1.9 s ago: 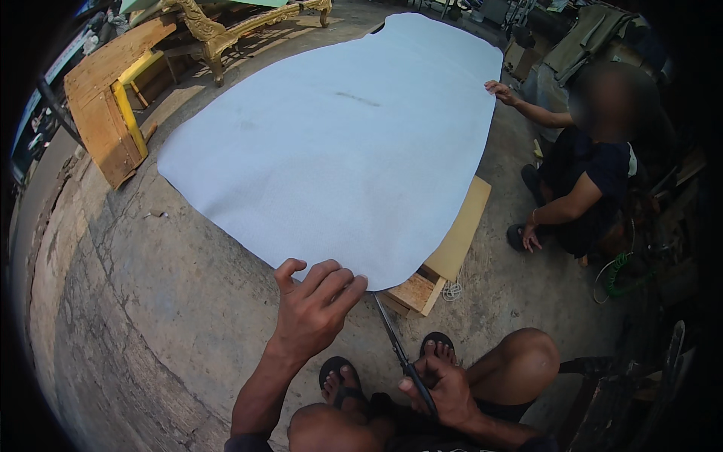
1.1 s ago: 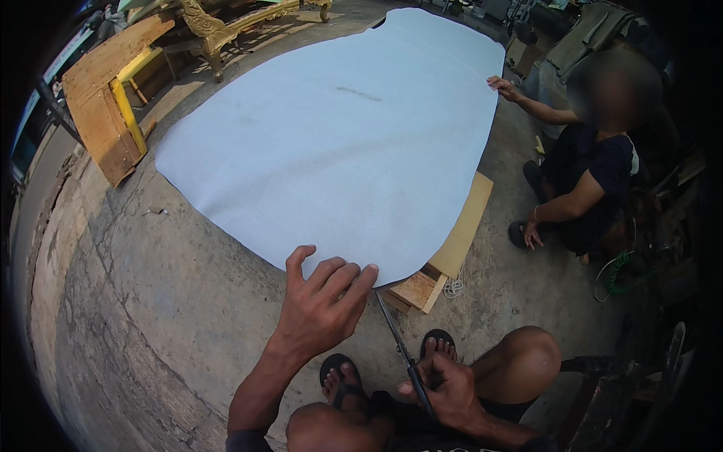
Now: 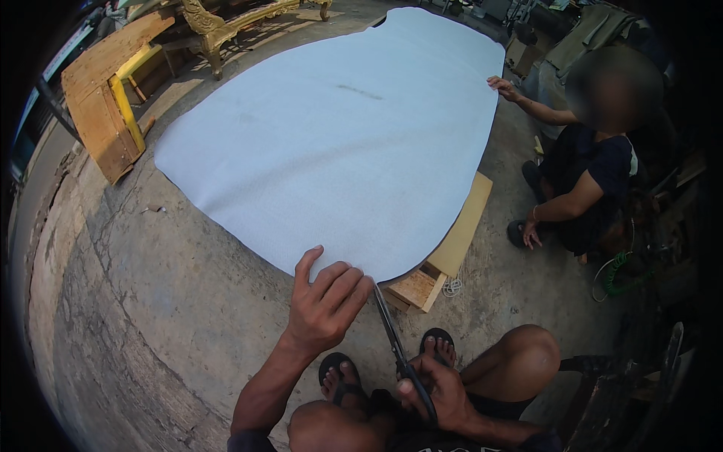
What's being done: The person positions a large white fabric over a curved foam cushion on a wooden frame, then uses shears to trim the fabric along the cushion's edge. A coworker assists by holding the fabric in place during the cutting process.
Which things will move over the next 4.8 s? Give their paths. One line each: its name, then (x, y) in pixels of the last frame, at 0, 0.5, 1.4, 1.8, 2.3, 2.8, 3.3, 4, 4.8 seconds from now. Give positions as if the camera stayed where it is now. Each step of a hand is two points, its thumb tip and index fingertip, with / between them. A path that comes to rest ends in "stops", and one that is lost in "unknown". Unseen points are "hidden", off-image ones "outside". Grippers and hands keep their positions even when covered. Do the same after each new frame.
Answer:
black-handled shears: (403, 358) (402, 354) (399, 350) (395, 348) (409, 344) (419, 335) (423, 332) (427, 335) (420, 314)
large white fabric sheet: (356, 136) (352, 136) (352, 137) (352, 137) (351, 138) (350, 138) (349, 138) (353, 133) (352, 106)
left hand: (357, 287)/(366, 281) (367, 290)/(366, 283) (362, 287)/(365, 282) (357, 285)/(365, 280) (356, 286)/(365, 282) (357, 286)/(365, 283) (360, 290)/(359, 287) (355, 286)/(356, 284) (374, 312)/(371, 298)
right hand: (393, 385)/(407, 381) (391, 377)/(404, 376) (389, 369)/(402, 372) (386, 367)/(393, 370) (398, 367)/(414, 365) (414, 360)/(427, 356) (422, 358)/(436, 352) (412, 379)/(424, 354) (410, 362)/(421, 333)

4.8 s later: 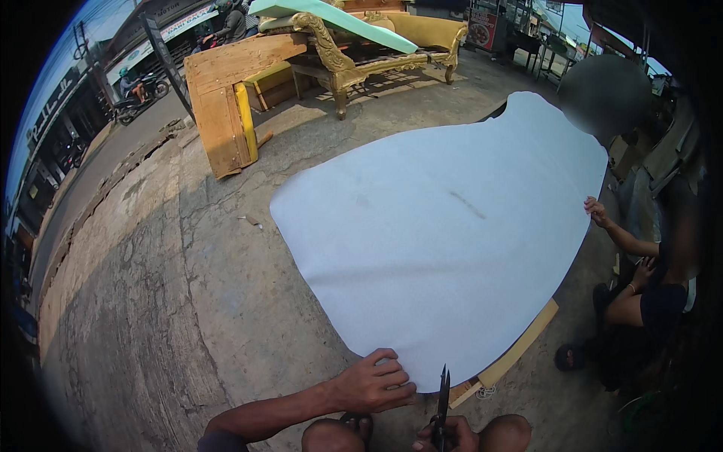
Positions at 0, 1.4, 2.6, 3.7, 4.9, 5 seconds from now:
black-handled shears: (442, 414) (175, 281) (246, 196) (262, 192) stops
large white fabric sheet: (458, 226) (440, 162) (349, 207) (358, 196) (363, 194) (365, 195)
left hand: (409, 399)/(412, 389) (312, 223)/(307, 216) (304, 199)/(301, 201) stops
right hand: (416, 444)/(436, 427) (145, 262)/(163, 305) (246, 182)/(240, 194) (264, 179)/(255, 191) stops

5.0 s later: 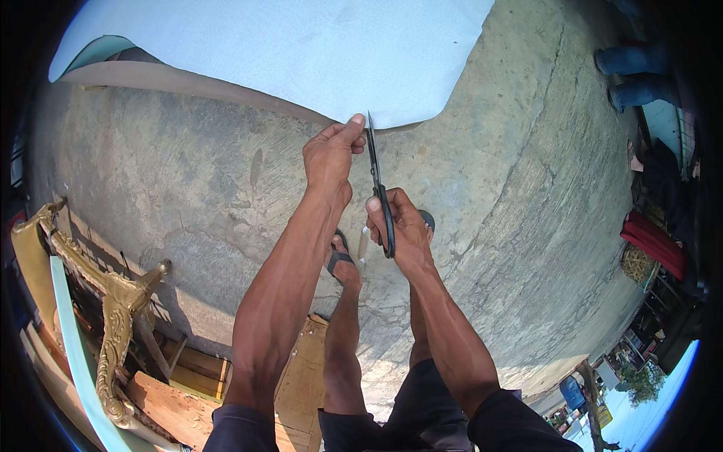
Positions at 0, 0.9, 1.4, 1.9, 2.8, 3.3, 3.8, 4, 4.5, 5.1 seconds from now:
black-handled shears: (380, 189) (344, 183) (378, 262) (440, 339) (65, 101) hidden hidden hidden hidden (47, 103)
large white fabric sheet: (314, 40) (300, 31) (291, 13) outside outside hidden hidden hidden hidden hidden
left hand: (364, 115)/(357, 131) (366, 121)/(361, 139) (381, 124)/(373, 140) (220, 316)/(227, 317) (86, 97)/(90, 100) (61, 77)/(62, 81) (64, 69)/(66, 67) unknown
right hand: (364, 200)/(375, 210) (324, 185)/(329, 205) (362, 269)/(365, 273) (436, 343)/(450, 338) (60, 103)/(62, 117) unknown

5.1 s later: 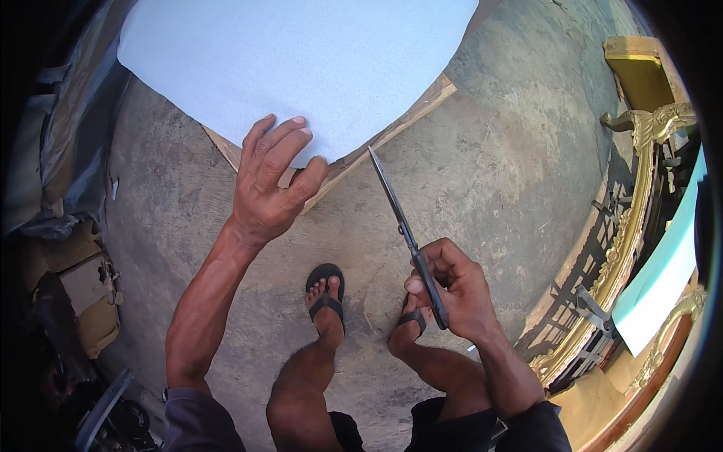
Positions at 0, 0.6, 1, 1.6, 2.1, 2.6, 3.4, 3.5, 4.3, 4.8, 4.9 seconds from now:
black-handled shears: (412, 246) (472, 250) (432, 262) (409, 233) (390, 215) (392, 210) (395, 211) (396, 209) (395, 208) (357, 213) (355, 212)
large white fabric sheet: (305, 56) outside outside outside outside outside outside outside outside outside outside
left hand: (312, 168)/(321, 171) (320, 143)/(331, 140) (333, 145)/(330, 148) (328, 140)/(333, 142) (316, 131)/(327, 128) (327, 146)/(330, 138) (330, 151)/(333, 142) (329, 151)/(334, 142) (329, 145)/(334, 137) (332, 148)/(338, 140) (334, 149)/(339, 141)
right hand: (400, 284)/(414, 270) (451, 289)/(470, 272) (420, 297)/(439, 278) (396, 258)/(408, 253) (380, 239)/(393, 238) (381, 229)/(398, 231) (382, 231)/(403, 230) (383, 231)/(405, 229) (382, 227)/(397, 226) (336, 230)/(352, 235) (333, 229)/(350, 235)

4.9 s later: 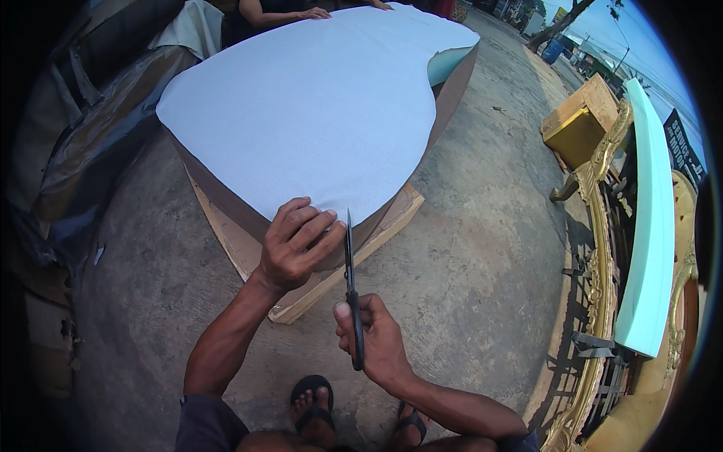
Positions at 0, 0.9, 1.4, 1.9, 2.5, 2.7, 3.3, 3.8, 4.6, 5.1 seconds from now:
black-handled shears: (352, 293) (384, 296) (476, 269) (302, 207) (45, 178) (55, 180) (53, 163) (44, 175) (107, 130) (123, 126)
large white fabric sheet: (322, 96) (320, 98) (316, 60) (298, 31) (295, 62) (291, 57) (287, 71) (287, 80) (259, 101) (244, 103)
left hand: (335, 234)/(340, 226) (337, 233)/(340, 226) (327, 252)/(334, 226) (158, 101)/(160, 102) (199, 106)/(198, 111) (205, 97)/(204, 98) (218, 85)/(223, 85) (224, 83)/(224, 88) (180, 117)/(177, 126) (181, 114)/(174, 124)
right hand: (335, 303)/(347, 321) (373, 306)/(366, 317) (473, 279)/(468, 290) (288, 209)/(297, 241) (33, 164)/(30, 194) (42, 168)/(38, 197) (48, 148)/(42, 170) (42, 159)/(36, 182) (102, 120)/(97, 138) (121, 112)/(112, 135)

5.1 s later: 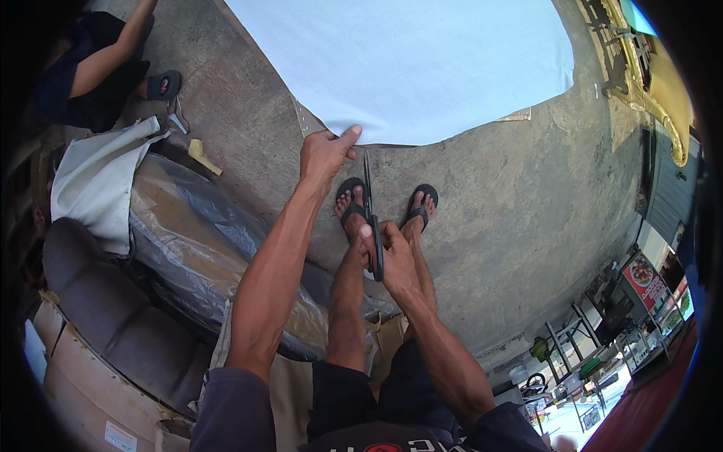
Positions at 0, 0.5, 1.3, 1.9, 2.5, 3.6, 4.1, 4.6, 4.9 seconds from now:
black-handled shears: (373, 219) (371, 200) (371, 196) (371, 198) (348, 193) (429, 277) (492, 281) (520, 263) (459, 323)
large white fabric sheet: (412, 47) (414, 48) (413, 55) (413, 54) (410, 53) (413, 39) outside stops
left hand: (360, 130)/(352, 144) (359, 131)/(355, 143) (359, 132)/(355, 145) (361, 133)/(355, 146) (361, 133)/(355, 150) (363, 159)/(363, 167) (372, 343)/(372, 343) (352, 345)/(357, 337) (465, 380)/(468, 376)
right hand: (359, 227)/(367, 239) (357, 206)/(366, 221) (358, 201)/(368, 218) (358, 205)/(369, 222) (334, 199)/(340, 212) (418, 283)/(420, 288) (488, 290)/(499, 288) (514, 278)/(524, 264) (468, 335)/(465, 312)

